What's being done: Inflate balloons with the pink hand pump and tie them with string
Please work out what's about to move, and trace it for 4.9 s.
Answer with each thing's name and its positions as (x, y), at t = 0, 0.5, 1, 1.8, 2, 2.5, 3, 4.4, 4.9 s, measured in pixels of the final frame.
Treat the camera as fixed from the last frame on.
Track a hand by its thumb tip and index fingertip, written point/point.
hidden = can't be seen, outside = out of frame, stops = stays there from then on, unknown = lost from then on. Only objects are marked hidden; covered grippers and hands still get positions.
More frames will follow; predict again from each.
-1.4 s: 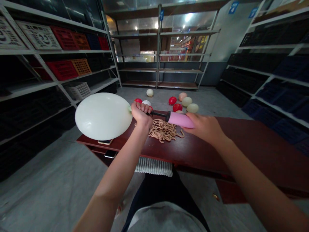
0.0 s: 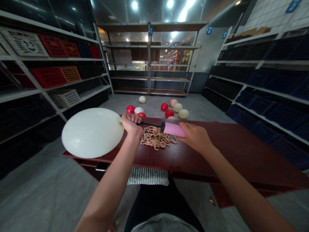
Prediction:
white balloon: (93, 133) (95, 128) (82, 116) (93, 132) (98, 124) (92, 121) (84, 125) (95, 108) (94, 126)
pink hand pump: (173, 130) (163, 128) (170, 130) (170, 130) (165, 129) (174, 128) (178, 128) (180, 126) (176, 127)
left hand: (127, 112)/(128, 120) (136, 111)/(137, 120) (122, 108)/(123, 117) (130, 112)/(132, 121) (137, 111)/(139, 121) (128, 110)/(128, 117) (123, 108)/(126, 117) (130, 105)/(131, 113) (134, 107)/(136, 116)
right hand: (179, 134)/(180, 127) (169, 134)/(170, 126) (175, 135)/(178, 127) (177, 135)/(177, 127) (171, 135)/(172, 127) (179, 133)/(180, 126) (183, 133)/(182, 124) (184, 130)/(184, 121) (181, 132)/(180, 123)

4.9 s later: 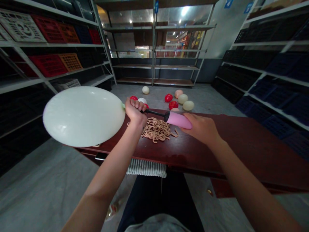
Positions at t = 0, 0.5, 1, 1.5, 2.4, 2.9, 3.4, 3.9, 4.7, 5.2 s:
white balloon: (84, 117) (106, 108) (91, 103) (81, 108) (92, 113) (78, 102) (101, 99) (80, 99) (73, 97) (81, 100)
pink hand pump: (177, 120) (170, 121) (183, 123) (181, 122) (170, 124) (176, 126) (169, 124) (176, 131) (164, 122) (173, 128)
left hand: (130, 97)/(132, 106) (143, 101)/(144, 110) (131, 95)/(131, 104) (126, 92)/(129, 103) (130, 101)/(131, 110) (125, 93)/(128, 105) (144, 98)/(146, 112) (127, 98)/(127, 110) (134, 97)/(139, 111) (128, 100)/(128, 110)
right hand: (182, 126)/(182, 116) (174, 129)/(178, 119) (186, 128)/(188, 120) (184, 128)/(186, 118) (174, 130)/(176, 121) (178, 132)/(180, 124) (170, 131)/(173, 123) (178, 137)/(180, 131) (166, 129)/(171, 122) (175, 134)/(180, 128)

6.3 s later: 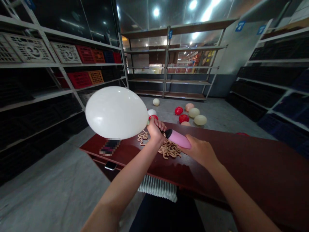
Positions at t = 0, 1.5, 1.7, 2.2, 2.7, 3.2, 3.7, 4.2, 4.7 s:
white balloon: (116, 113) (100, 123) (101, 128) (89, 95) (114, 128) (97, 97) (97, 106) (123, 90) (146, 101)
pink hand pump: (178, 139) (180, 137) (187, 140) (187, 145) (180, 137) (187, 145) (186, 141) (178, 142) (182, 143)
left hand: (155, 115)/(156, 125) (148, 117)/(150, 126) (144, 117)/(144, 125) (141, 110)/(143, 120) (153, 112)/(156, 124) (144, 116)/(144, 125) (141, 108)/(143, 118) (162, 115)/(163, 126) (168, 120)/(167, 128)
right hand: (180, 146)/(185, 138) (186, 142)/(187, 132) (194, 145)/(194, 136) (189, 150)/(192, 142) (182, 143)/(186, 132) (192, 150)/(194, 140) (189, 148)/(190, 137) (178, 148)/(174, 131) (181, 148)/(178, 136)

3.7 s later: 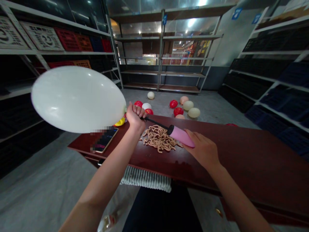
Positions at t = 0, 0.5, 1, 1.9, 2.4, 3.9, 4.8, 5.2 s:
white balloon: (79, 99) (110, 81) (138, 94) (102, 89) (84, 101) (184, 105) (198, 106) (198, 106)
pink hand pump: (180, 135) (172, 136) (176, 137) (153, 138) (135, 139) stops
left hand: (132, 101)/(134, 112) (155, 108)/(156, 120) (162, 114)/(161, 122) (132, 107)/(131, 115) (130, 105)/(129, 115) (180, 128)/(177, 129) (178, 118)/(176, 119) (177, 113)/(175, 115)
right hand: (183, 141)/(184, 130) (172, 142)/(168, 125) (175, 141)/(172, 130) (148, 130)/(151, 128) unknown

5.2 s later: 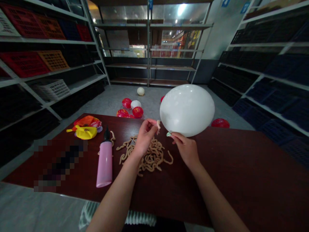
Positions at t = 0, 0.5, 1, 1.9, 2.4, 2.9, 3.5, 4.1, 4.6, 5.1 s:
white balloon: (187, 110) (174, 111) (176, 113) (173, 111) (174, 112) (183, 115) (190, 116) (185, 114) (167, 109) (159, 112)
piece of beige string: (158, 126) (172, 139) (181, 138) (180, 142) (173, 133) (165, 134) (172, 141) (173, 134) (174, 134) (175, 136)
left hand: (160, 124)/(158, 125) (173, 136)/(173, 134) (177, 144)/(181, 135) (175, 143)/(181, 140) (166, 128)/(167, 129) (165, 126)/(166, 128) (174, 134)/(173, 133) (167, 128)/(166, 131) (170, 130)/(169, 132) (183, 152)/(189, 151)
right hand: (173, 136)/(170, 135) (169, 140)/(165, 143) (172, 141)/(171, 142) (181, 136)/(174, 134) (181, 133)/(176, 134) (162, 141)/(160, 143) (164, 143)/(164, 146) (178, 136)/(180, 147) (180, 136)/(178, 141) (185, 130)/(186, 138)

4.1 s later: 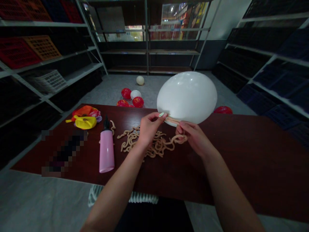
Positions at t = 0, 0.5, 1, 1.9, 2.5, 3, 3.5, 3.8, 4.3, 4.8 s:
white balloon: (187, 99) (168, 94) (159, 97) (173, 97) (180, 99) (181, 100) (186, 100) (185, 98) (178, 96) (175, 94)
piece of beige string: (174, 121) (175, 120) (176, 122) (178, 126) (180, 128) (179, 126) (178, 127) (175, 128) (184, 123) (184, 124)
left hand: (167, 115)/(166, 118) (170, 116)/(170, 118) (184, 138)/(190, 137) (170, 124)/(170, 122) (177, 125)/(175, 124) (175, 121)/(172, 121) (177, 121)/(173, 122) (173, 122)/(169, 119) (176, 125)/(175, 119) (177, 125)/(178, 123)
right hand: (179, 122)/(182, 133) (182, 122)/(179, 127) (186, 116)/(188, 125) (180, 125)/(173, 124) (178, 130)/(171, 126) (179, 128)/(171, 123) (176, 130)/(172, 132) (171, 130)/(169, 132) (181, 122)/(178, 124) (183, 121)/(179, 123)

